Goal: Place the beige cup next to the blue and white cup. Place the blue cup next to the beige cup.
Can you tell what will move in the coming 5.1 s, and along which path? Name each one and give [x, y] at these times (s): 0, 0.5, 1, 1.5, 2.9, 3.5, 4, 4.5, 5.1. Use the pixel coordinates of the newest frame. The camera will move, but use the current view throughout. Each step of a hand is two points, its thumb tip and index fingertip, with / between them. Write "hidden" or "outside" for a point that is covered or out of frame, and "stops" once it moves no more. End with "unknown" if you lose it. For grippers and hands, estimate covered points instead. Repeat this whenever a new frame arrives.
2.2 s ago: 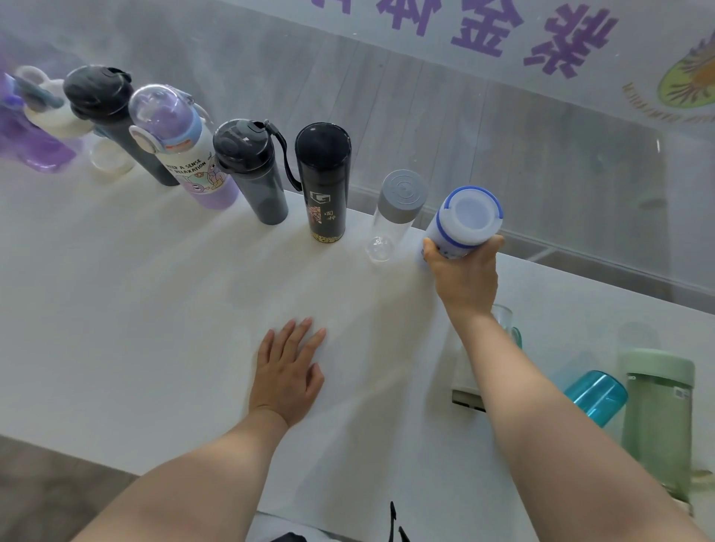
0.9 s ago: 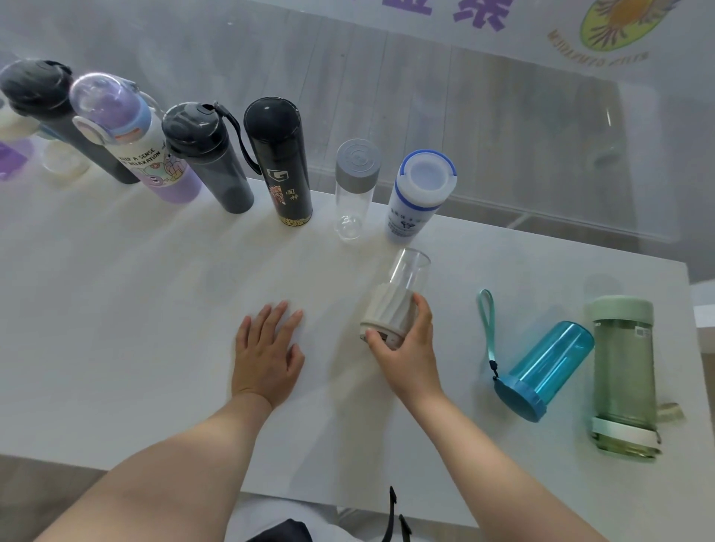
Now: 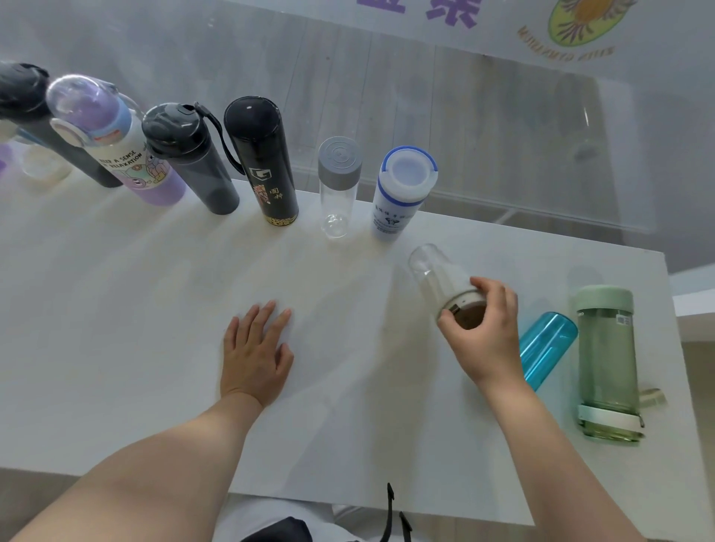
clear cup with beige sleeve and lid: [447, 286] [453, 286] [455, 255] [446, 212] [456, 215] stops
teal blue bottle with strap: [541, 352] [541, 352] [541, 352] [541, 352] [541, 352] [532, 364] [556, 346] [545, 335] [534, 262]
left hand: [281, 346]/[284, 315] [281, 347]/[283, 314] [281, 347]/[284, 314] [281, 346]/[284, 314] [326, 352]/[324, 316] stops
right hand: [443, 312]/[470, 280] [433, 294]/[450, 256] [435, 270]/[465, 225] [432, 220]/[461, 173] [550, 390]/[521, 345] [503, 382]/[514, 333] [506, 356]/[544, 324] [491, 335]/[534, 316] [493, 274]/[527, 255]

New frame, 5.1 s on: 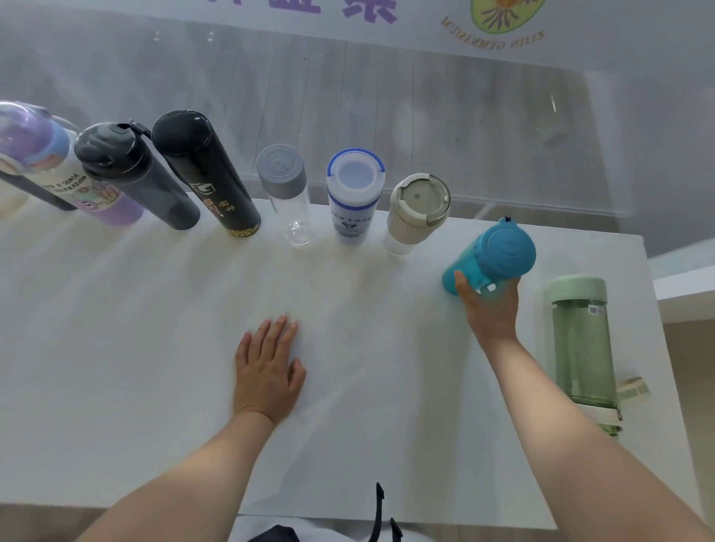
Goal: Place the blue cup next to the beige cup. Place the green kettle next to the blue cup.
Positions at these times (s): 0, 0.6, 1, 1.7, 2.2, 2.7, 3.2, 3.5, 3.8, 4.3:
teal blue bottle with strap: [489, 259] [484, 216] stops
green translucent water bottle: [583, 351] [583, 351] [583, 351] [583, 351] [583, 351] [583, 351] [580, 361] [596, 360] [648, 368] [624, 331]
left hand: [294, 362]/[290, 326] [293, 361]/[291, 326] [294, 362]/[292, 327] [294, 364]/[293, 329] [336, 368]/[340, 332] [531, 392]/[559, 355] [574, 375]/[630, 365] [588, 402]/[630, 361] [660, 405]/[670, 341] [636, 373]/[630, 316]
right hand: [455, 273]/[491, 251] [453, 234]/[490, 208] [454, 234]/[484, 207] [457, 312]/[495, 278] [538, 410]/[576, 383] [594, 429]/[626, 426] [606, 431]/[628, 426] [660, 435]/[678, 423] outside [657, 372]/outside

